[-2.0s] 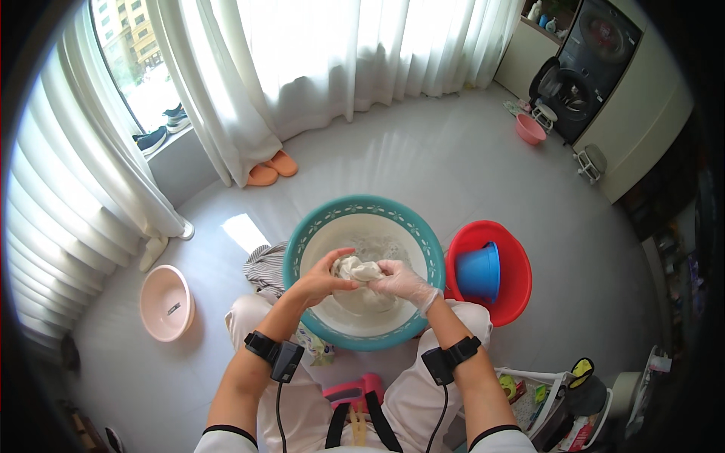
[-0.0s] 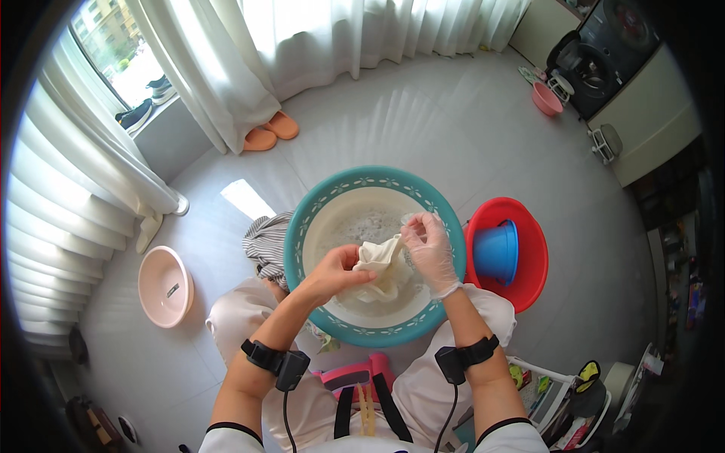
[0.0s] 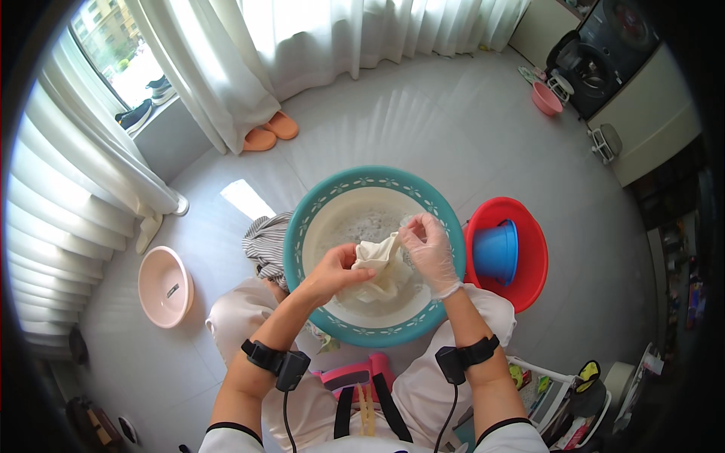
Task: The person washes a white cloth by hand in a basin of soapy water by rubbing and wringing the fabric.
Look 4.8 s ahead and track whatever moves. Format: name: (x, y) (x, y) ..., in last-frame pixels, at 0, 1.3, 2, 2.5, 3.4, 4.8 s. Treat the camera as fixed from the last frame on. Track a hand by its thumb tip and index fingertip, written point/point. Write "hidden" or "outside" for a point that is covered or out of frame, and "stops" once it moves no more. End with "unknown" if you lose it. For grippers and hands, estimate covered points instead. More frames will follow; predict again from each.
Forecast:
white cloth: (379, 267) (372, 270) (395, 262) (372, 266) (377, 253) (363, 267)
left hand: (376, 271)/(379, 252) (368, 261)/(370, 243) (360, 265)/(355, 256) (388, 255)/(386, 236) (320, 228)/(320, 217) (352, 252)/(368, 253)
right hand: (400, 229)/(406, 229) (387, 260)/(385, 252) (441, 234)/(436, 226) (382, 266)/(375, 248) (417, 264)/(415, 234) (353, 275)/(359, 260)

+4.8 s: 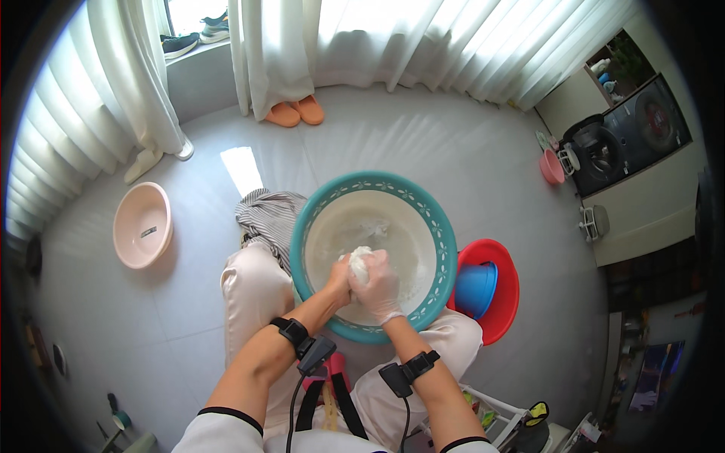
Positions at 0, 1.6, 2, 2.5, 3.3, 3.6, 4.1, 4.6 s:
white cloth: (360, 264) (385, 278) (383, 274) (363, 276) (377, 278) (361, 277) (349, 286) (366, 283)
left hand: (351, 247)/(365, 253) (373, 284)/(377, 271) (367, 278)/(365, 266) (353, 246)/(348, 251) (355, 248)/(353, 244) (344, 258)/(334, 239) (347, 241)/(361, 252) (353, 258)/(351, 257)
right hand: (352, 268)/(361, 256) (396, 248)/(392, 246) (401, 240)/(403, 228) (359, 280)/(359, 262) (407, 263)/(411, 268) (378, 292)/(384, 264) (349, 288)/(344, 274) (381, 281)/(388, 270)

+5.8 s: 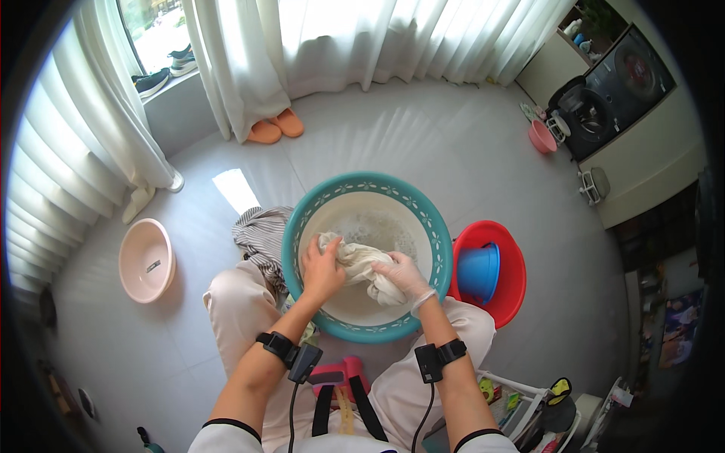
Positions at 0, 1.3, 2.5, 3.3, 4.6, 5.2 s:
white cloth: (362, 265) (374, 286) (358, 289) (370, 281) (356, 291) (353, 282)
left hand: (341, 261)/(332, 238) (364, 305)/(355, 290) (339, 246)/(343, 249) (357, 266)/(348, 269) (357, 258)/(367, 266) (347, 244)/(361, 253)
right hand: (375, 257)/(376, 256) (363, 229)/(366, 219) (353, 278)/(350, 266) (387, 266)/(391, 255) (361, 256)/(366, 259) (348, 280)/(349, 267)

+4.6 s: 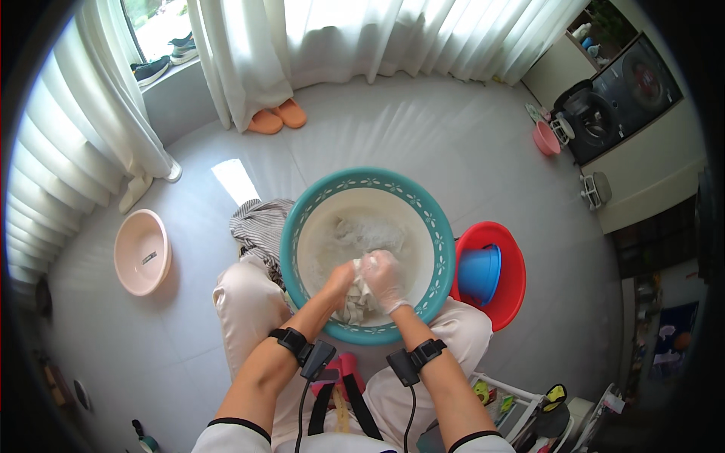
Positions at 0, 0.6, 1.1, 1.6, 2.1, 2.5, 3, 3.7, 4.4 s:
white cloth: (358, 290) (355, 281) (368, 282) (373, 280) (362, 288) (374, 284) (358, 277) (368, 286) (371, 288)
left hand: (359, 256)/(369, 265) (349, 241)/(364, 251) (355, 266)/(354, 258) (367, 285)/(375, 266) (362, 293)/(379, 265) (356, 280)/(357, 252) (351, 242)/(360, 251) (367, 257)/(360, 255) (366, 267)/(362, 267)
right hand: (364, 255)/(369, 258) (350, 279)/(351, 266) (373, 262)/(383, 258) (384, 306)/(381, 288) (373, 284)/(367, 254) (396, 277)/(401, 262) (352, 267)/(358, 257) (373, 270)/(383, 263) (385, 264)/(392, 263)

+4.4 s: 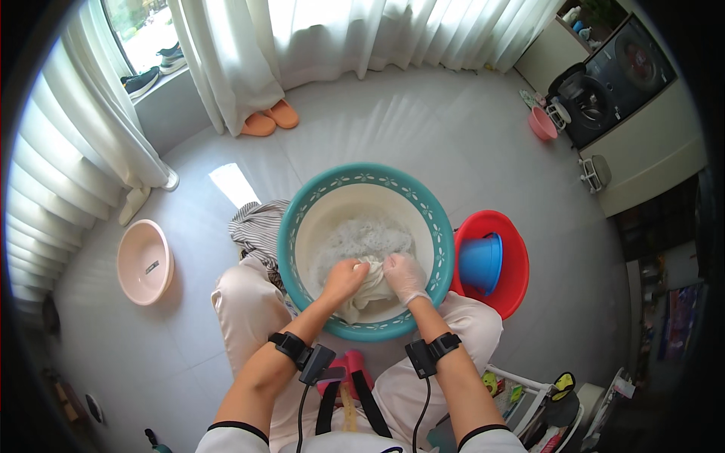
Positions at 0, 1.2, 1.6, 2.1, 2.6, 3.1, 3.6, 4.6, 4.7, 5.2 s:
white cloth: (369, 284) (356, 249) (356, 265) (353, 269) (332, 264) (344, 262) (348, 278) (348, 278) (339, 278) (363, 275)
left hand: (362, 264)/(359, 264) (338, 225)/(368, 226) (333, 250)/(330, 246) (348, 260)/(337, 254) (337, 257)/(345, 261) (345, 248)/(356, 249) (339, 241)/(351, 247) (333, 242)/(345, 250) (334, 244)/(348, 251) (348, 274)/(350, 238)
right hand: (381, 259)/(388, 258) (377, 267)/(354, 256) (385, 277)/(376, 262) (364, 274)/(357, 258) (331, 280)/(335, 276) (353, 281)/(344, 250) (344, 289)/(334, 281) (336, 276)/(337, 264) (333, 282)/(336, 269) (366, 253)/(368, 253)

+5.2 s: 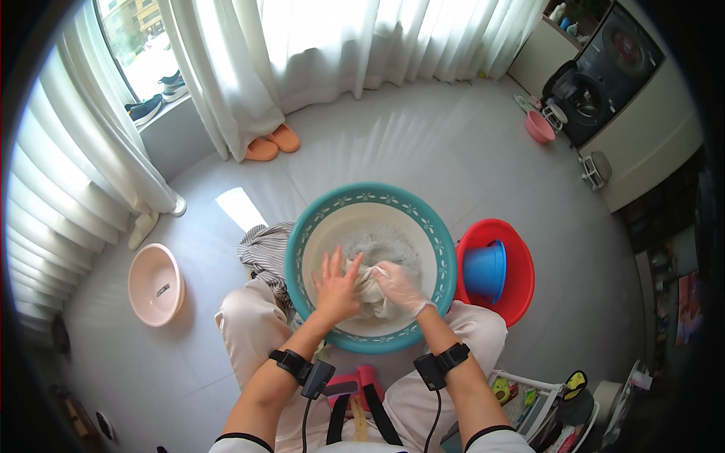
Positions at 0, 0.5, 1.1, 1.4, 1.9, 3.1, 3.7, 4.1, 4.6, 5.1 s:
white cloth: (370, 290) (371, 286) (378, 281) (370, 282) (353, 283) (356, 285) (376, 298) (369, 282) (361, 290) (356, 289)
left hand: (356, 289)/(356, 255) (362, 280)/(368, 264) (341, 273)/(340, 253) (356, 273)/(348, 259) (345, 254)/(359, 265) (349, 262)/(360, 269) (365, 303)/(371, 263) (359, 272)/(363, 264) (343, 277)/(340, 258) (347, 261)/(360, 268)
right hand: (372, 269)/(374, 268) (370, 300)/(365, 280) (396, 286)/(386, 274) (381, 283)/(384, 260) (343, 293)/(349, 283) (350, 285)/(355, 275) (376, 312)/(368, 286) (389, 304)/(383, 291) (377, 300)/(388, 277) (356, 286)/(357, 270)

